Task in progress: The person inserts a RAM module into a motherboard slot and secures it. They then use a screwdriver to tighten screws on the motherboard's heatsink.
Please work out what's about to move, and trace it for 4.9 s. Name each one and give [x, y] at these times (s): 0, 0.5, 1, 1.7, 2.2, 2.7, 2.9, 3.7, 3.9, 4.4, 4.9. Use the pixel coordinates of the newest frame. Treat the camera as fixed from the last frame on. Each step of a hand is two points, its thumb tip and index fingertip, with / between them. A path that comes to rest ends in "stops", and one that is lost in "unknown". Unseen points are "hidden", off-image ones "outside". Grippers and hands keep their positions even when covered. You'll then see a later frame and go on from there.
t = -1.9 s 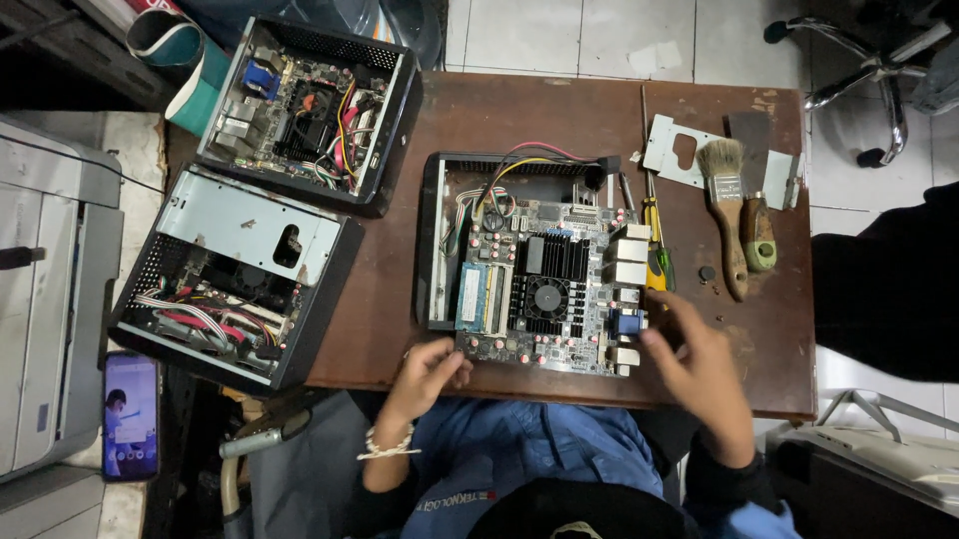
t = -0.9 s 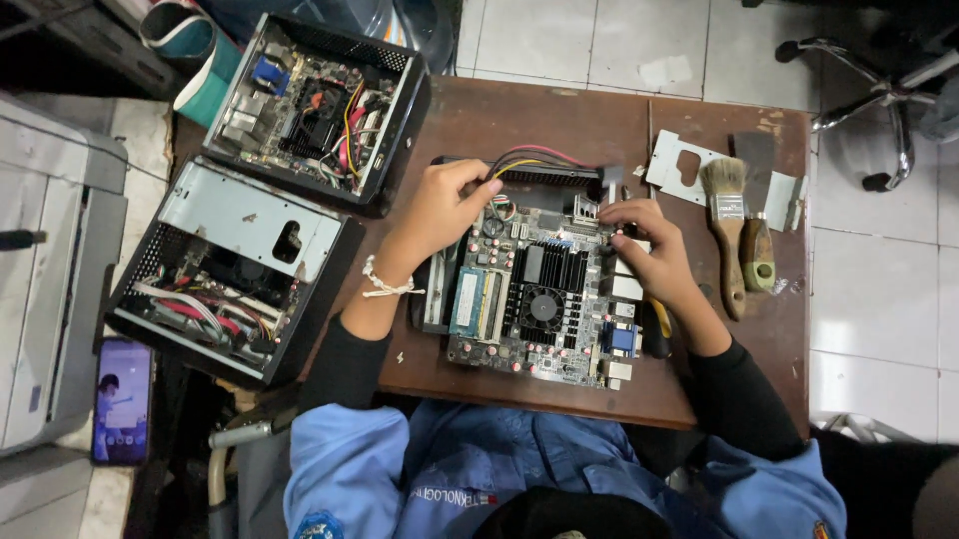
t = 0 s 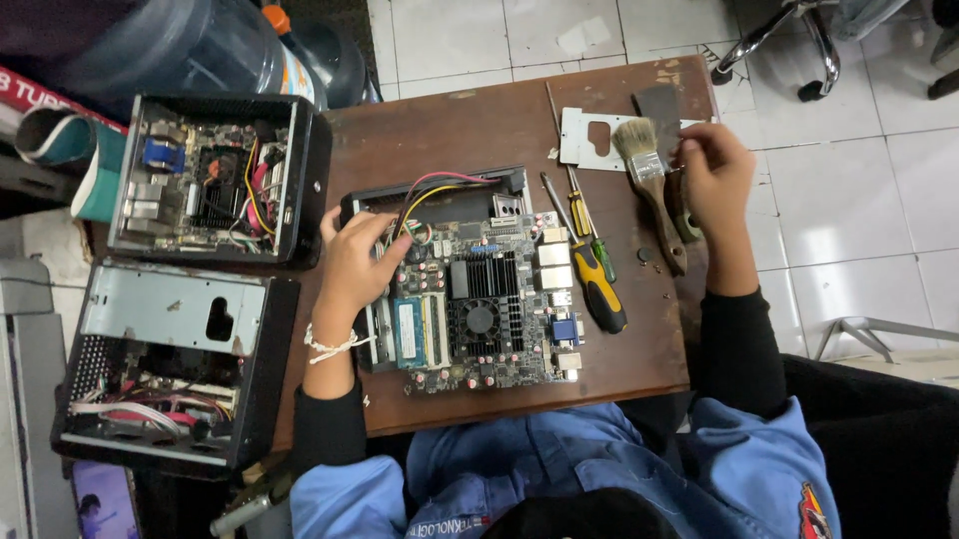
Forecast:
wooden paintbrush: [650, 186] [650, 186] [650, 186] [650, 186] [650, 186] [650, 186] [643, 183] [608, 201] stops
putty knife with wooden handle: [668, 150] [668, 150] [668, 150] [668, 150] [668, 150] [668, 150] [668, 150] [617, 161] [610, 175] [590, 184] [590, 184]
red and yellow power cable: [437, 181] [437, 181] [414, 190] [400, 170] [423, 188] stops
left hand: [407, 237]/[402, 224] [397, 239]/[383, 241] [395, 238]/[398, 224] [370, 230]/[378, 229] [372, 235]/[386, 208] [372, 232]/[380, 213] [369, 232]/[378, 210] [352, 224]/[341, 193] [354, 217]/[339, 189] [324, 214]/[344, 191] [335, 214]/[311, 193]
right hand: [692, 145]/[681, 139] [759, 129]/[748, 120] [728, 132]/[721, 122] [692, 143]/[683, 135] [694, 140]/[685, 132] [725, 146]/[723, 135] [622, 214]/[660, 158] [615, 191]/[618, 175] [608, 205]/[617, 196] [622, 224]/[627, 183] [615, 194]/[617, 192]

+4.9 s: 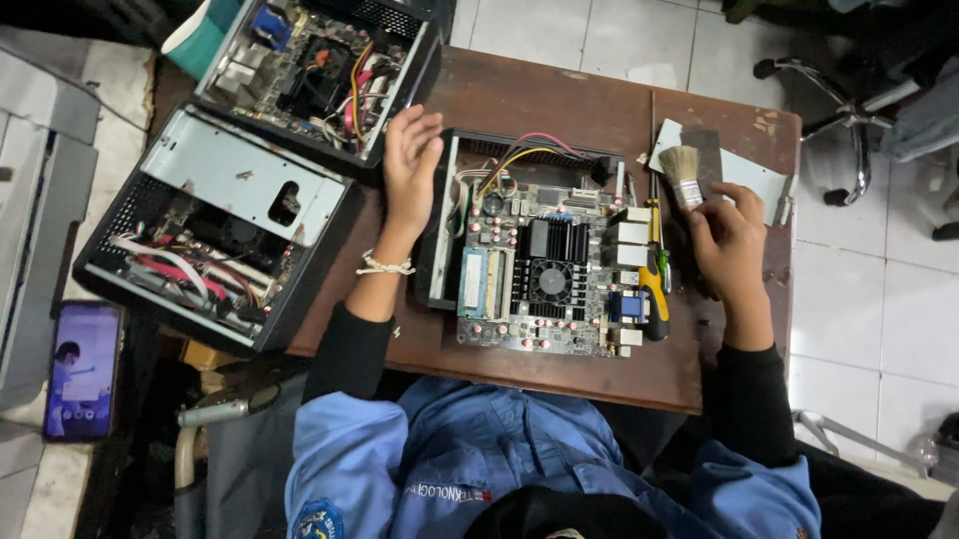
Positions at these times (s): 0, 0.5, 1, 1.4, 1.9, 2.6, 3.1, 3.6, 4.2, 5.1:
green-handled long screwdriver: [662, 258] [662, 258] [657, 253] [704, 246] [835, 297] [763, 233] [709, 229] [696, 215] [680, 190] [677, 207]
left hand: [440, 139]/[423, 111] [432, 140]/[457, 154] [438, 140]/[447, 165] [443, 147]/[455, 155] [547, 298]/[559, 261] [550, 311]/[566, 252] [550, 310]/[566, 260] [515, 309]/[576, 303] [551, 298]/[550, 235] [664, 230]/[657, 213]
right hand: [698, 213]/[703, 211] [727, 213]/[730, 206] [656, 268]/[669, 261] [711, 255]/[724, 247] [903, 311]/[886, 286] [811, 214]/[808, 215] [736, 214]/[737, 210] [701, 198]/[702, 171] [676, 199]/[685, 173] [677, 193]/[788, 211]

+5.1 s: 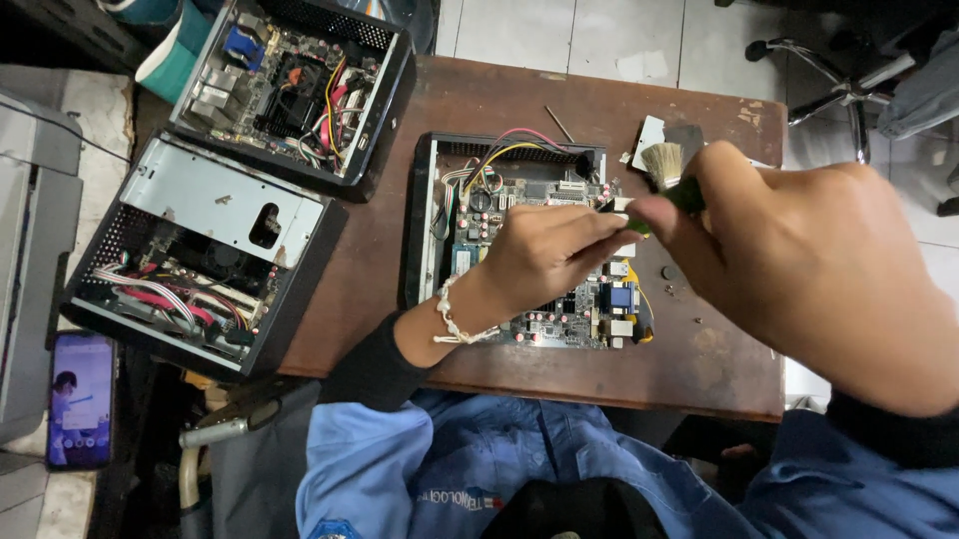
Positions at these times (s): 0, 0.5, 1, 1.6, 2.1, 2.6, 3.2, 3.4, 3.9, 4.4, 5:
green-handled long screwdriver: [641, 222] [642, 217] [626, 237] [627, 227] [631, 211] [644, 205] [643, 215] [638, 237] [810, 224] [851, 257] [743, 238]
left hand: [631, 244]/[625, 227] [656, 228]/[658, 212] [638, 262]/[656, 253] [668, 244]/[651, 211] [644, 216]/[627, 208] [655, 235]/[630, 216] [649, 221]/[632, 215] [609, 266]/[622, 210] [555, 272]/[568, 254] [555, 262]/[542, 263] [539, 270]/[553, 256]
right hand: [639, 208]/[749, 225] [652, 165]/[715, 156] [633, 250]/[607, 198] [658, 206]/[664, 210] [647, 208]/[698, 213] [631, 202]/[709, 155] [615, 209]/[702, 217] [696, 251]/[670, 256] [853, 222]/[907, 169] [901, 263]/[953, 231] [778, 230]/[847, 189]

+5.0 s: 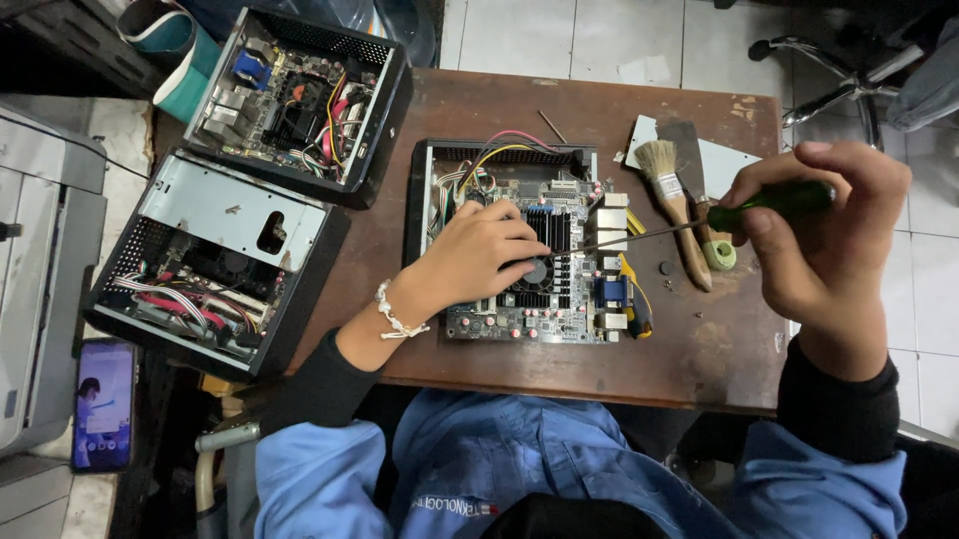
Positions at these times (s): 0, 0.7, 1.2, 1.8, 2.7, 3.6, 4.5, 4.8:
green-handled long screwdriver: [719, 219] [716, 217] [692, 211] [622, 230] [617, 208] [816, 228] [733, 260] [788, 259]
left hand: [534, 266]/[547, 251] [532, 262]/[545, 254] [532, 260]/[545, 258] [551, 259]/[558, 253] [544, 252]/[556, 245] [549, 255]/[549, 256] [536, 247]/[533, 246] [531, 244]/[537, 249]
right hand: [753, 210]/[812, 165] [752, 205]/[804, 158] [728, 190]/[734, 177] [617, 256]/[612, 238] [623, 194]/[642, 171] [956, 222]/[935, 174] [761, 245]/[797, 226] [831, 272]/[873, 227]

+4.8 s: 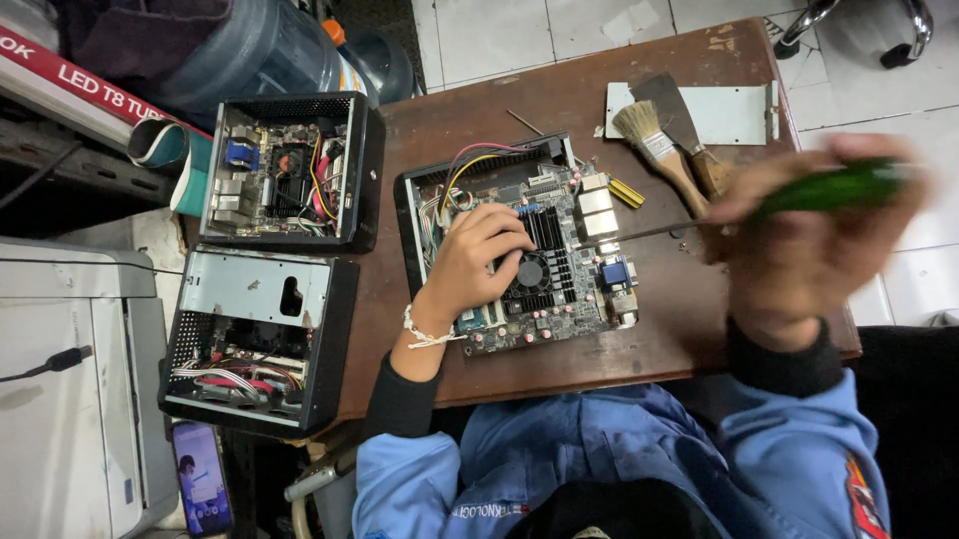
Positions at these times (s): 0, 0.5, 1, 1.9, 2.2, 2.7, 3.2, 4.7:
green-handled long screwdriver: [757, 210] [575, 188] [524, 210] hidden hidden hidden hidden hidden
left hand: [521, 248]/[529, 251] [495, 262]/[498, 265] [499, 261]/[501, 262] [498, 259]/[497, 253] [499, 261]/[498, 250] [460, 234]/[459, 241] [506, 223]/[476, 235] [526, 266]/[506, 217]
right hand: [804, 213]/[839, 152] [596, 178]/[594, 130] [523, 217]/[517, 161] [515, 254]/[508, 242] [542, 241]/[520, 240] [486, 241]/[483, 230] [512, 233]/[500, 212] [544, 260]/[500, 254]

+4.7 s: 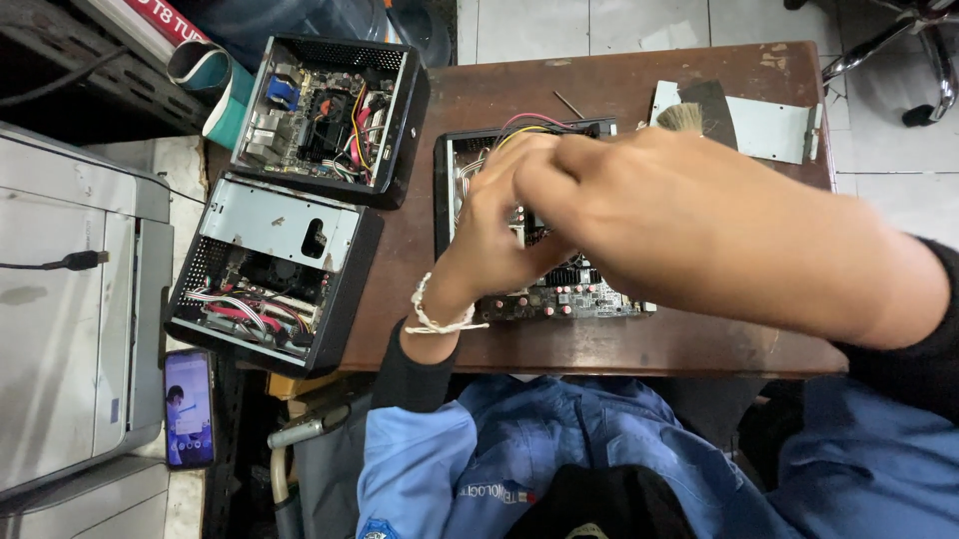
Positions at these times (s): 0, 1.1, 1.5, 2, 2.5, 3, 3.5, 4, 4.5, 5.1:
green-handled long screwdriver: hidden [567, 193] [562, 200] [628, 172] [760, 156] [958, 142] outside outside outside [677, 107]
left hand: [590, 217]/[578, 167] [559, 203]/[554, 172] [565, 219]/[546, 201] [531, 237]/[538, 217] [538, 229]/[529, 233] [533, 236]/[527, 233] [685, 242]/[682, 234] [674, 236]/[680, 246] [564, 174]/[562, 180] [552, 238]/[564, 233]
right hand: [608, 214]/[567, 201] [549, 211]/[548, 180] [540, 230]/[521, 181] [639, 140]/[613, 120] [802, 116]/[810, 94] outside outside outside outside [720, 54]/[730, 4]

